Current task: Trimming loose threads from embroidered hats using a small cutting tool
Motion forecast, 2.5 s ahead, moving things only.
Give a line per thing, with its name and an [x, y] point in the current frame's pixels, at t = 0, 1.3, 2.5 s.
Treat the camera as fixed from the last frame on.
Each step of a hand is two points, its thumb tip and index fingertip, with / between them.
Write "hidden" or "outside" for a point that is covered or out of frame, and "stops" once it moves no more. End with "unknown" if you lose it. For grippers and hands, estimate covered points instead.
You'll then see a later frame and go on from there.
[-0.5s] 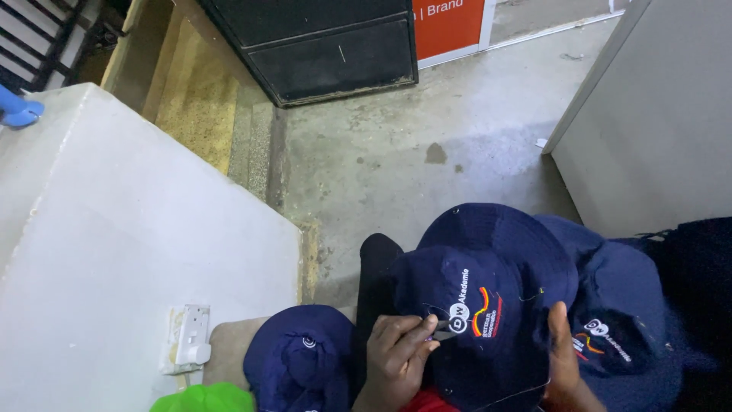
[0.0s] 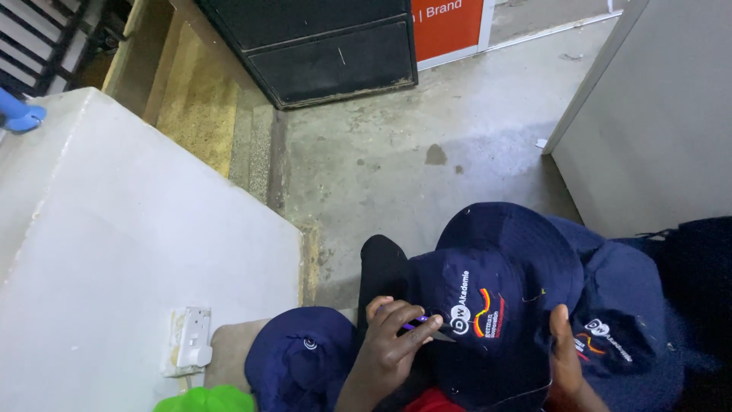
right hand: [557, 319]/[543, 300] [556, 315]/[523, 302] [549, 317]/[515, 308]

